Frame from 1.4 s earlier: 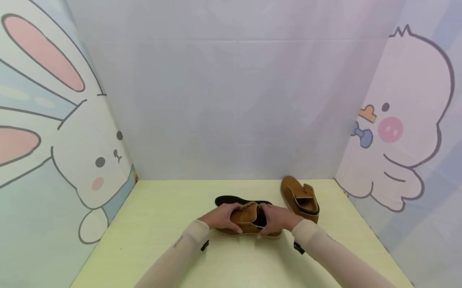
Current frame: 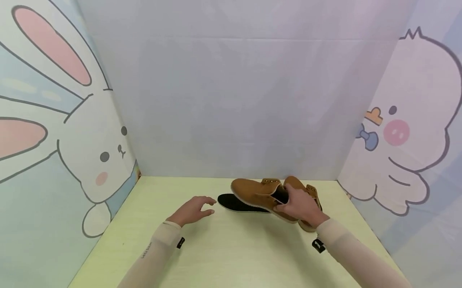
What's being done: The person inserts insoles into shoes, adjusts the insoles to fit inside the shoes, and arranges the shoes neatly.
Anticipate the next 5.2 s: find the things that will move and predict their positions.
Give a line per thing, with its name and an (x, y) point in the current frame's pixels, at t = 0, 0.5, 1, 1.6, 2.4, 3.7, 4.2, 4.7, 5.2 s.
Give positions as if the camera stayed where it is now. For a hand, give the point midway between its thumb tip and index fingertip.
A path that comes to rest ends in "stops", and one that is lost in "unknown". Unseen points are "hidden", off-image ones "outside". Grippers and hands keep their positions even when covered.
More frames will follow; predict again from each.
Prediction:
brown leather shoe: (265, 198) (294, 176) (327, 173) (332, 189) (331, 197) (334, 201) stops
brown leather shoe: (307, 197) (307, 197) (307, 197) (307, 197) (307, 197) (301, 205) (300, 203) (301, 203) (299, 195)
right hand: (280, 200) (310, 183) (343, 182) (346, 198) (344, 206) (305, 188) (306, 195) (306, 198) (303, 191)

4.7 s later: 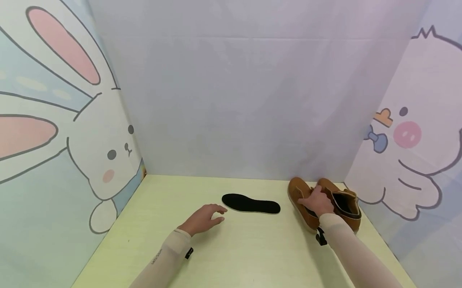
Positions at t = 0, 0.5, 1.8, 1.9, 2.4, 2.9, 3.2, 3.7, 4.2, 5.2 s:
brown leather shoe: (306, 205) (304, 197) (251, 220) stops
left hand: (225, 219) (221, 215) (210, 211) (210, 211) (213, 211) (241, 211) (259, 222) (258, 221) (242, 212) (230, 217)
right hand: (312, 199) (308, 192) (253, 217) (251, 219) (249, 219) (259, 224) stops

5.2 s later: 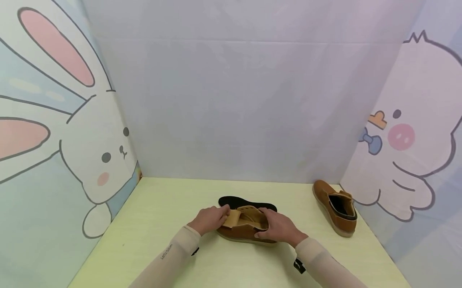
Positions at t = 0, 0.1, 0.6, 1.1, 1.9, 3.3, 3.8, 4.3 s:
black insole: (247, 202) (247, 202) (247, 202) (247, 202) (247, 202) (245, 202) (260, 203) (281, 209)
left hand: (227, 220) (227, 220) (233, 224) (240, 225) (244, 227) stops
right hand: (258, 226) (257, 226) (257, 226) (255, 224) (259, 213) (260, 205) (278, 213) (300, 224)

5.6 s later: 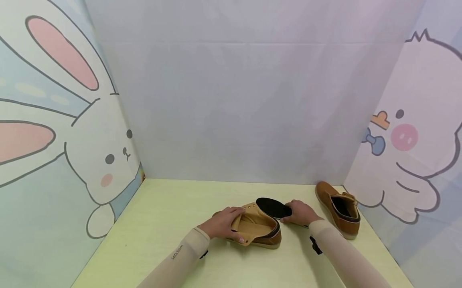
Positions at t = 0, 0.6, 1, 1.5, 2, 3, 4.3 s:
black insole: (281, 210) (285, 204) (287, 202) (283, 212) (274, 216) (259, 223) (247, 226)
right hand: (285, 217) (289, 209) (291, 209) (289, 220) (280, 220) (259, 229) (239, 229)

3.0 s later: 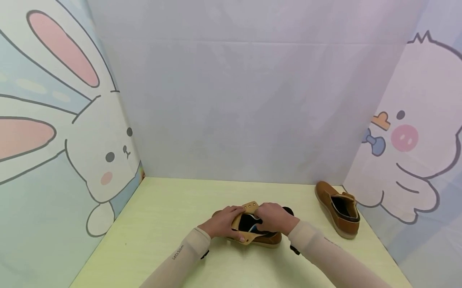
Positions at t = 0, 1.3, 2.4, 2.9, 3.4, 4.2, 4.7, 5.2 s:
black insole: (260, 222) (248, 225) (245, 224) (246, 225) (246, 225) (247, 227) stops
right hand: (260, 228) (240, 228) (241, 229) (244, 230) (241, 229) (251, 235) (260, 236) (264, 238)

